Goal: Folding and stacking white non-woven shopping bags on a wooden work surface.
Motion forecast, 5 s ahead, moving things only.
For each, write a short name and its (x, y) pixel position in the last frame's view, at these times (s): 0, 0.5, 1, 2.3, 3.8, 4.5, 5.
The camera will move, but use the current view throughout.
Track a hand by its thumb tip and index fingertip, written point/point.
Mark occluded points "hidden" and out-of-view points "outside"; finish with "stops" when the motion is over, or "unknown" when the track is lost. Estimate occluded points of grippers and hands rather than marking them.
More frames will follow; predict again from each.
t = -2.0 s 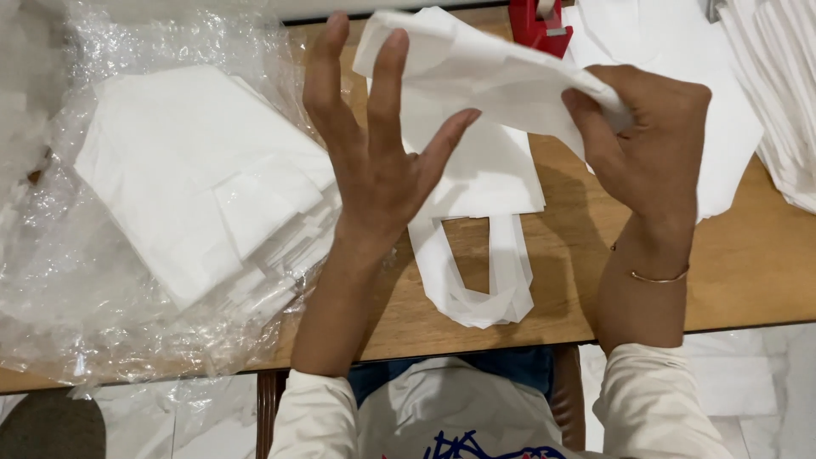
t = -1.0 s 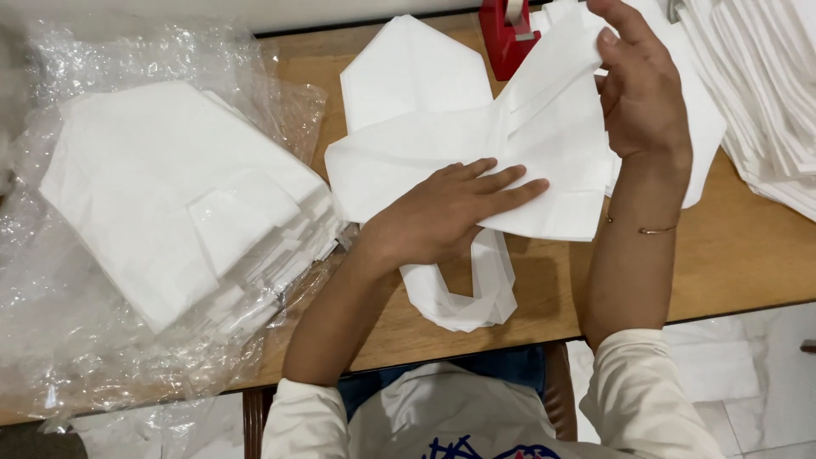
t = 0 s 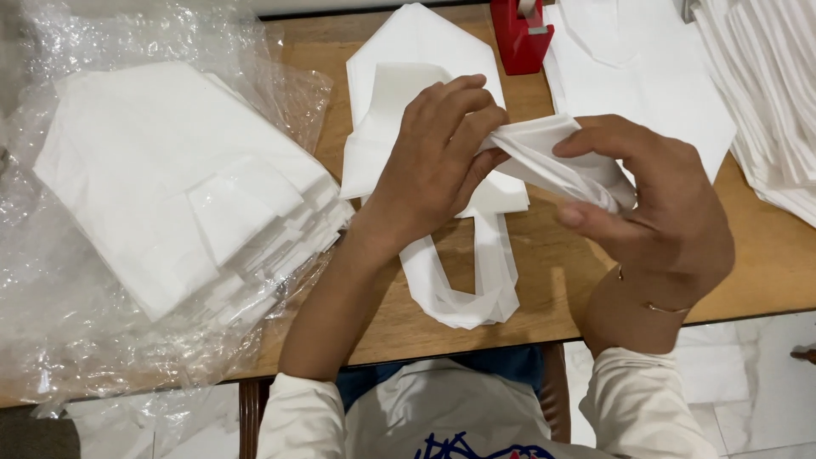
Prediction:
white non-woven shopping bag: (485, 138) (573, 155) (505, 127) (429, 337) (314, 287) (296, 279) (252, 246)
clear plastic packaging bag: (185, 194) (185, 194) (185, 194) (170, 218) (181, 208) (194, 192) (194, 192)
left hand: (502, 144)/(501, 119) (471, 133)/(455, 116) (400, 119)/(438, 124) (166, 203)/(162, 223) (308, 321)/(269, 264) (293, 235)/(261, 197) (315, 232)/(287, 195)
right hand: (560, 209)/(565, 152) (710, 155)/(707, 150) (579, 134)/(612, 117) (525, 371)/(489, 317) (303, 244)/(275, 230) (366, 253)/(353, 236) (345, 218)/(336, 204)

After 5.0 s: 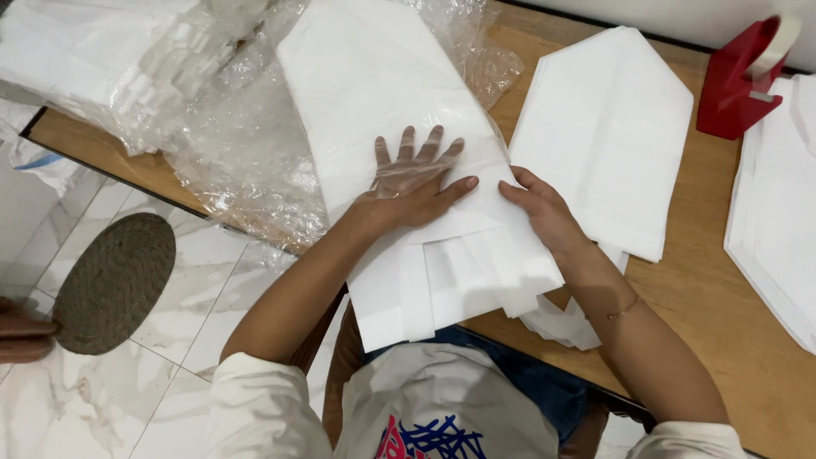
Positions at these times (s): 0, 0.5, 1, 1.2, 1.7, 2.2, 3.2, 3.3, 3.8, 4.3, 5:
white non-woven shopping bag: (408, 172) (395, 133) (383, 111) (379, 99) (375, 91) (376, 91) (386, 85) stops
white non-woven shopping bag: (604, 143) (604, 143) (604, 143) (604, 143) (604, 143) (604, 143) (604, 143) (604, 143) (624, 128) (693, 121) (676, 128)
left hand: (476, 180)/(459, 143) (491, 244)/(471, 184) (433, 223)/(434, 176) (409, 188)/(421, 143) (421, 221)/(414, 172) (430, 235)/(418, 181) (586, 199)/(565, 167) (588, 196)/(565, 164) (596, 179)/(571, 154) (639, 147)/(628, 96) (652, 91)/(657, 56)
right hand: (500, 183)/(492, 169) (495, 219)/(501, 191) (467, 241)/(516, 178) (438, 243)/(441, 202) (417, 210)/(416, 158) (434, 223)/(427, 173) (642, 208)/(685, 184) (651, 209)/(685, 188) (711, 184)/(717, 175) outside (782, 150)/(792, 141)

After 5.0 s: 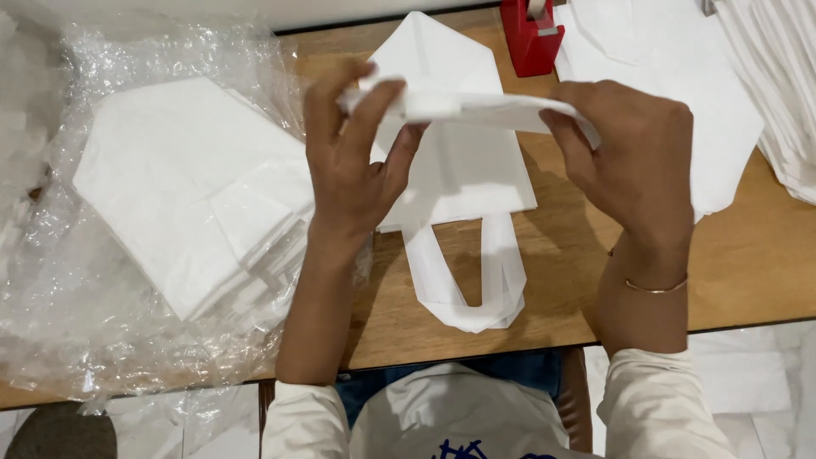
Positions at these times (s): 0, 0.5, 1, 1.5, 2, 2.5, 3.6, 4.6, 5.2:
white non-woven shopping bag: (478, 110) (424, 72) (479, 142) (467, 143) (502, 150) (551, 126) (441, 139) (463, 281) (350, 299)
clear plastic packaging bag: (207, 200) (207, 200) (207, 200) (207, 200) (207, 200) (207, 200) (207, 200) (212, 205) (205, 223)
left hand: (416, 111)/(397, 83) (494, 129)/(526, 97) (499, 218)/(531, 179) (485, 155)/(474, 104) (483, 147)/(467, 129) (387, 106)/(397, 118) (358, 135)/(398, 135) (189, 211)/(198, 228) (199, 238)/(196, 244)
right hand: (554, 108)/(557, 97) (552, 79)/(577, 52) (589, 60)/(587, 8) (565, 160)/(541, 121) (567, 143)/(570, 131) (690, 105)/(714, 96) (512, 166)/(513, 141) (534, 348)/(502, 299) (364, 316)/(315, 291)

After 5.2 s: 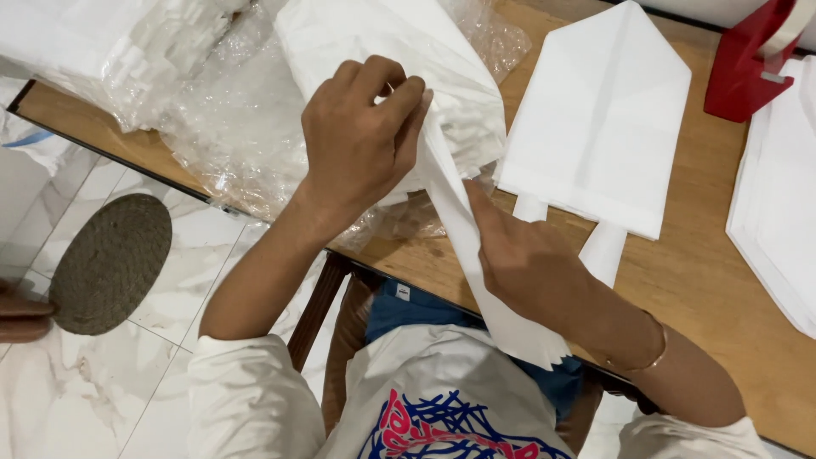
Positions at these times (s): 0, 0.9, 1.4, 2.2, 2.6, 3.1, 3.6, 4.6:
white non-woven shopping bag: (459, 223) (445, 211) (452, 207) (457, 221) (436, 191) (428, 161) (432, 151) (421, 146)
left hand: (424, 87)/(415, 92) (460, 233)/(452, 181) (433, 236)/(410, 182) (446, 170)/(476, 131) (465, 172)/(482, 154) (474, 345)/(491, 326) (413, 287)/(464, 258) (439, 263)/(442, 202)
right hand: (490, 233)/(470, 187) (442, 207)/(433, 159) (491, 171)/(475, 155) (512, 179)/(497, 164) (498, 141)/(488, 129) (499, 129)/(520, 140) (514, 122)/(527, 126) (534, 253)/(503, 227)

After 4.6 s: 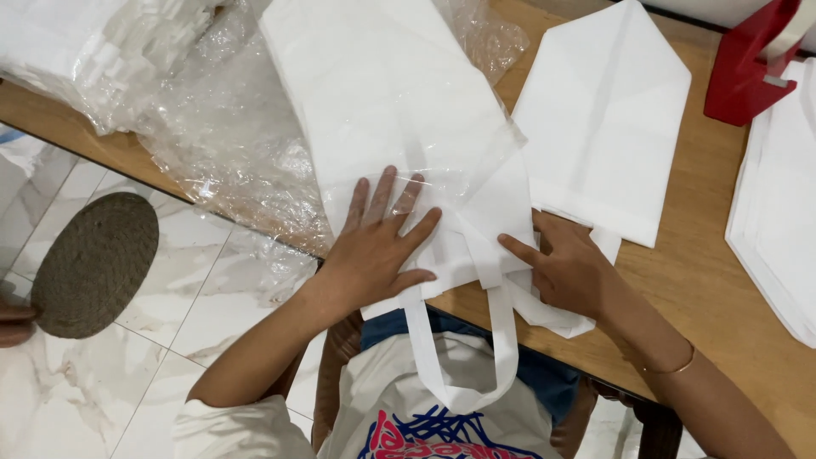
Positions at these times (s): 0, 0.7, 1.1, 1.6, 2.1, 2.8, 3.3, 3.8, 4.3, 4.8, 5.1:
white non-woven shopping bag: (414, 153) (405, 146) (404, 143) (403, 149) (398, 143) (383, 99) (377, 79) (373, 68) stops
left hand: (435, 278)/(437, 213) (431, 218)/(430, 171) (441, 200)/(431, 152) (450, 197)/(439, 151) (449, 193)/(443, 146) (442, 215)/(444, 161) (430, 220)/(438, 165) (438, 210)/(422, 153) (443, 262)/(450, 210) (590, 201)/(586, 146) (586, 201)/(568, 157)
right hand: (531, 261)/(500, 236) (517, 309)/(492, 250) (535, 267)/(501, 228) (497, 246)/(500, 228) (487, 234)/(499, 190) (507, 197)/(536, 163) (437, 198)/(427, 157) (418, 190)/(413, 136) (450, 219)/(438, 180) (634, 208)/(683, 189) (633, 220)/(676, 191)

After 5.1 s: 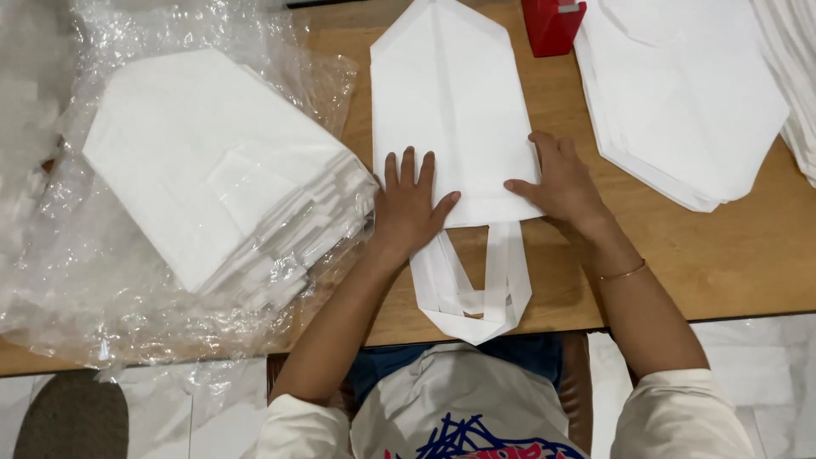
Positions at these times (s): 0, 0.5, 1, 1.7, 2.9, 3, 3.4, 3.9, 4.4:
white non-woven shopping bag: (453, 117) (467, 109) (477, 116) (514, 17) (500, 49) (490, 47) (519, 105) (507, 94) (502, 119)
left hand: (458, 191)/(429, 157) (448, 185)/(423, 155) (443, 184)/(423, 158) (406, 85)/(366, 24) (557, 193)/(553, 105) (501, 131)/(592, 114) (485, 186)/(568, 137) (525, 138)/(513, 55) (505, 124)/(501, 100)
right hand: (512, 184)/(535, 140) (553, 139)/(563, 117) (581, 123)/(592, 109) outside (628, 30)/(658, 32) (626, 27)/(665, 26) outside (610, 95)/(631, 9) (547, 192)/(544, 102)

